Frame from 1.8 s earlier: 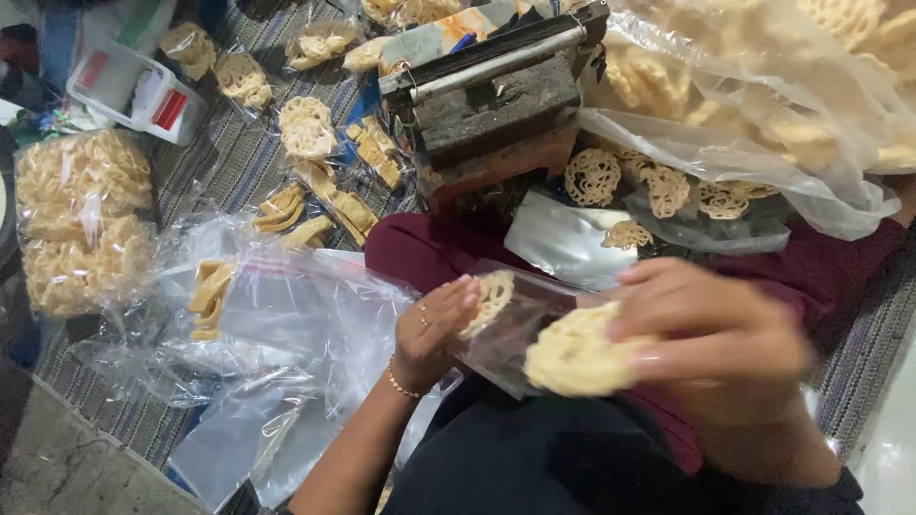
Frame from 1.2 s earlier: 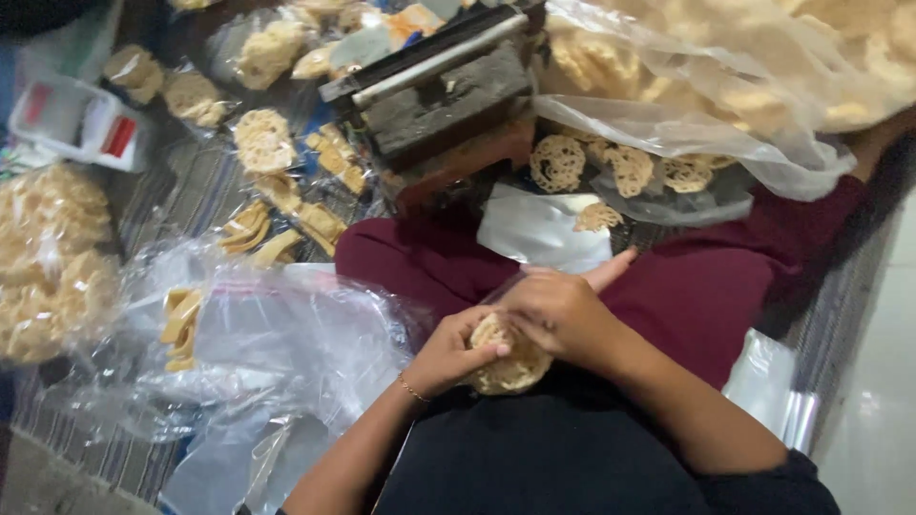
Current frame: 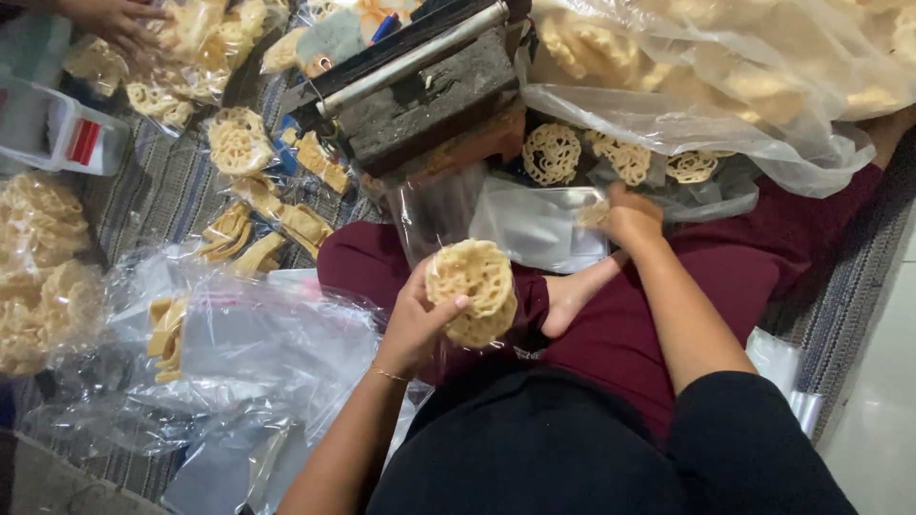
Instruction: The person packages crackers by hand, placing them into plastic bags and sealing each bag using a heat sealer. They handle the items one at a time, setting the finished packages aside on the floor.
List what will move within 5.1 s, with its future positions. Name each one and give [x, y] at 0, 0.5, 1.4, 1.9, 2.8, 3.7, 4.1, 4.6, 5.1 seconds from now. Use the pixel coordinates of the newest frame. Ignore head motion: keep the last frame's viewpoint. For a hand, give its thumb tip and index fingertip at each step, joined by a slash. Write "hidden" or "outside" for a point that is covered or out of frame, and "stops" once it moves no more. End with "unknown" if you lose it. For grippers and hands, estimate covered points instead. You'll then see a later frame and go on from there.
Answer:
small clear plastic bag: [461, 272] [508, 285] [503, 337] [487, 347] [504, 282] [498, 343] [497, 302] [488, 272] [492, 258]
round lattice cracker: [469, 279] [502, 309] [495, 368] hidden hidden hidden hidden hidden hidden
small cracker piece: [593, 213] [513, 259] [490, 321] [502, 330] hidden hidden hidden hidden hidden
left hand: [473, 303]/[454, 254] [498, 336]/[496, 250] [499, 359]/[502, 291] [482, 398]/[487, 353] [499, 323]/[492, 246] [501, 347]/[507, 292] [464, 321]/[474, 278] [418, 290]/[426, 299] [419, 255]/[425, 242]
right hand: [598, 223]/[616, 196] [531, 255]/[528, 232] [530, 334]/[510, 326] [571, 186]/[581, 165] [555, 269]/[533, 255] [508, 348]/[499, 330] [535, 298]/[527, 280] [540, 267]/[543, 275] [524, 258]/[516, 247]

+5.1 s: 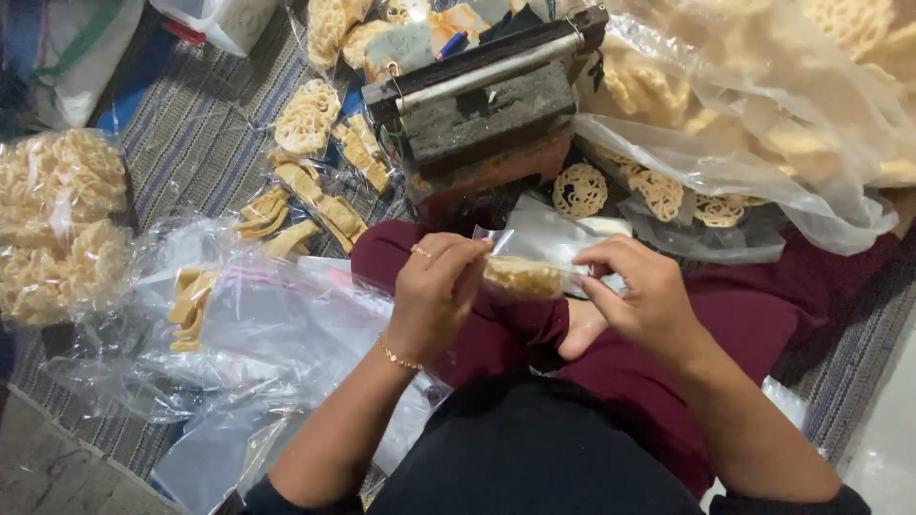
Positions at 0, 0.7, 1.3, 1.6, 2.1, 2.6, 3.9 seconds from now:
small clear plastic bag: [524, 275] [512, 166] [504, 272] [487, 280] [378, 235] [248, 77] [248, 77]
left hand: [480, 257]/[489, 245] [449, 109]/[452, 123] [482, 225]/[483, 221] [388, 266]/[399, 263] [359, 263]/[321, 202] [532, 244]/[535, 242] [530, 294]/[544, 262]
right hand: [578, 273]/[573, 262] [534, 77]/[537, 88] [489, 221]/[485, 217] [558, 267]/[546, 255] [501, 342]/[507, 251] [569, 276]/[561, 260] [584, 199]/[607, 171]

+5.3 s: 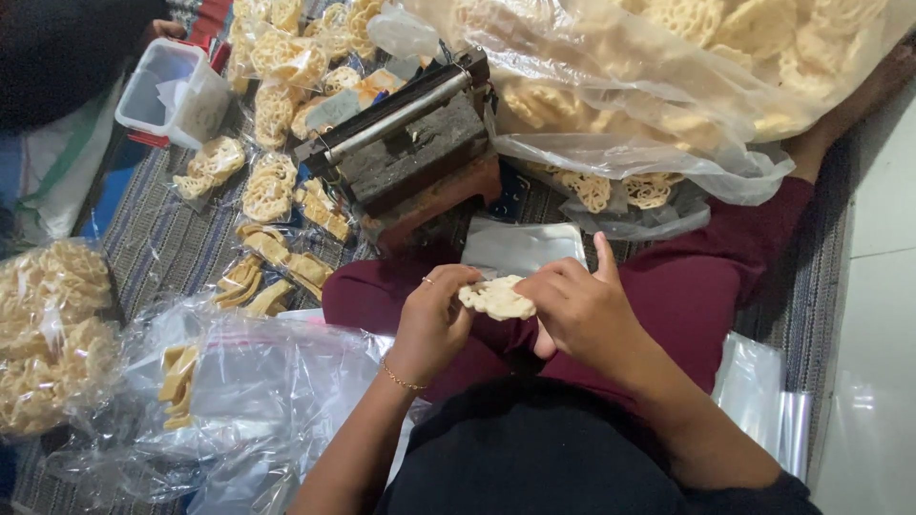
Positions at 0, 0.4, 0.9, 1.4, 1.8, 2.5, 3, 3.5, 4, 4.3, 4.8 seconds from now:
small clear plastic bag: [490, 308] [492, 311] [499, 308] [490, 324] [482, 330] [452, 268] [489, 287] [496, 323] [489, 321] [489, 332] [485, 311]
round lattice cracker: [498, 298] [501, 290] [504, 304] [490, 320] [481, 328] [456, 274] [489, 286] [497, 329] hidden hidden hidden
round lattice cracker: hidden hidden hidden hidden hidden [585, 189] [566, 201] [499, 279] [489, 316] [490, 337] [484, 313]
round lattice cracker: hidden hidden hidden hidden hidden hidden hidden [582, 175] [582, 175] [577, 184] [573, 193]
left hand: [471, 298]/[478, 281] [456, 282]/[475, 263] [472, 308]/[471, 249] [480, 307]/[481, 311] [459, 278]/[485, 265] [458, 286]/[450, 262] [483, 292]/[486, 265] [496, 293]/[495, 283] [492, 288]/[496, 251] [488, 306]/[492, 276] [476, 311]/[488, 293]
right hand: [528, 295]/[525, 294] [530, 293]/[524, 281] [539, 316]/[516, 284] [527, 309]/[511, 285] [503, 333]/[498, 291] [526, 188]/[529, 167] [585, 203]/[595, 192] [525, 269]/[515, 250] [503, 279]/[503, 277] [560, 184]/[564, 178] [575, 190]/[592, 184]

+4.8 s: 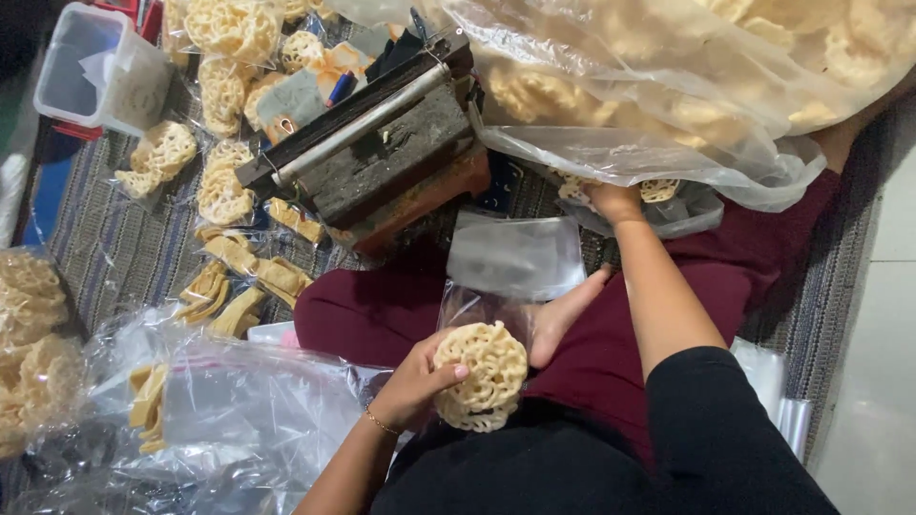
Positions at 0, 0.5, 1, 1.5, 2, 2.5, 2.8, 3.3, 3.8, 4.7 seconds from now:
small clear plastic bag: [481, 363] [492, 350] [494, 312] [505, 352] [515, 383] [506, 323] [486, 297] [485, 287] [476, 227] [447, 198]
round lattice cracker: [479, 366] [489, 363] [488, 324] hidden hidden hidden hidden hidden hidden hidden
round lattice cracker: [578, 189] [583, 193] [594, 222] [491, 412] [497, 486] hidden hidden hidden hidden hidden
left hand: [471, 372]/[484, 334] [478, 368]/[484, 326] [490, 345]/[478, 290] [504, 401]/[500, 341] [509, 384]/[510, 337] [418, 360]/[448, 327] [410, 342]/[423, 345] [392, 327]/[374, 278] [374, 236]/[376, 234] [337, 180]/[349, 185]
right hand: [580, 183]/[598, 174] [599, 176]/[596, 178] [604, 208]/[624, 182] [512, 370]/[508, 338] [490, 376]/[489, 383] [522, 335]/[516, 340] [535, 316]/[544, 329] [518, 322]/[522, 303] [462, 200]/[465, 204] [434, 124]/[431, 125]

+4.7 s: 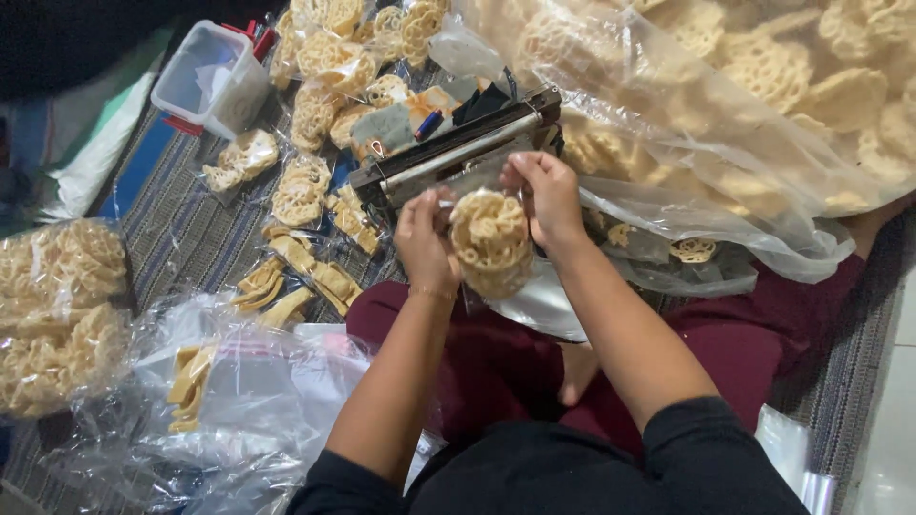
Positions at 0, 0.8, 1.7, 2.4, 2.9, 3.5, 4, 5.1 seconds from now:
small clear plastic bag: [490, 233] [457, 334] [168, 189] stops
small clear plastic bag: hidden hidden hidden hidden [524, 356] [539, 398] [534, 381] [564, 349]
round lattice cracker: [693, 249] [693, 249] [686, 252] [685, 252] [684, 253] [633, 348] [587, 415] hidden
round lattice cracker: hidden hidden hidden hidden hidden [683, 338] [594, 424] [582, 341]
left hand: [432, 192]/[440, 199] [438, 342]/[428, 318] [517, 305]/[511, 275] [519, 292]/[488, 256] [509, 328]/[511, 277] [525, 335]/[535, 323] [546, 345]/[562, 332] [549, 347]/[568, 315]
right hand: [518, 159]/[514, 160] [468, 370]/[470, 314] [677, 244]/[690, 238] [670, 232]/[691, 225] [682, 255]/[691, 244] [632, 327]/[645, 299] [581, 387]/[564, 373] [603, 329]/[599, 329]

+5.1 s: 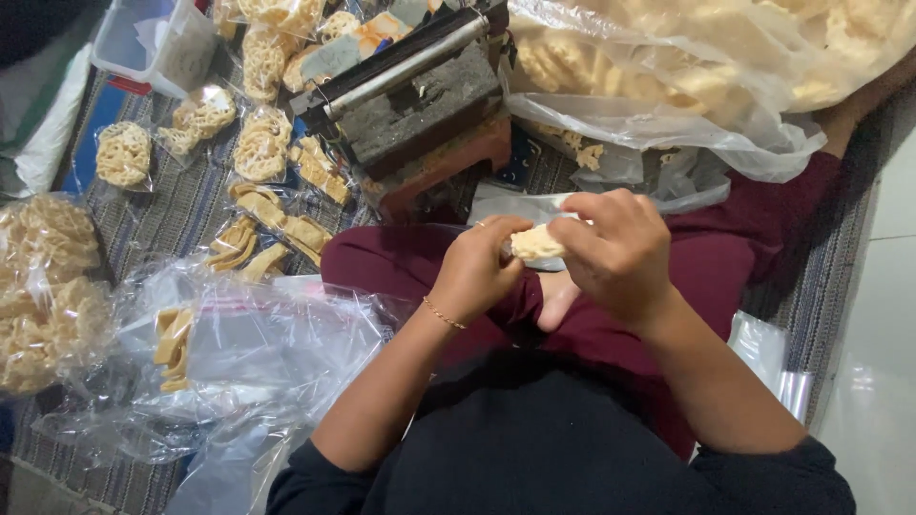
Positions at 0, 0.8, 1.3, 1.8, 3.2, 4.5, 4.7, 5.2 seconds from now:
small clear plastic bag: [527, 257] [533, 296] [517, 304] [508, 292] [506, 274] [512, 311] [512, 306] [523, 301]
round lattice cracker: hidden [517, 321] [509, 340] [500, 333] hidden [497, 343] [496, 347] [498, 351]
round lattice cracker: [541, 243] [540, 256] [521, 304] [508, 296] [508, 269] [507, 318] [505, 323] [516, 321]
round lattice cracker: hidden hidden hidden hidden [592, 214] [572, 203] stops
large plastic sack of crackers: [694, 69] [694, 69] [694, 69] [693, 28] [686, 73] stops
left hand: [516, 261]/[531, 226] [515, 326]/[534, 290] [524, 311]/[530, 290] [505, 307]/[515, 282] [498, 296]/[502, 234] [518, 290]/[527, 264] [514, 314]/[515, 254] [528, 336]/[529, 264]
right hand: [561, 228]/[558, 230] [553, 249]/[555, 232] [558, 197]/[545, 188] [609, 91]/[625, 103] [600, 211]/[573, 173] [650, 161]/[662, 119] [573, 238]/[560, 239] [574, 268]/[562, 263]

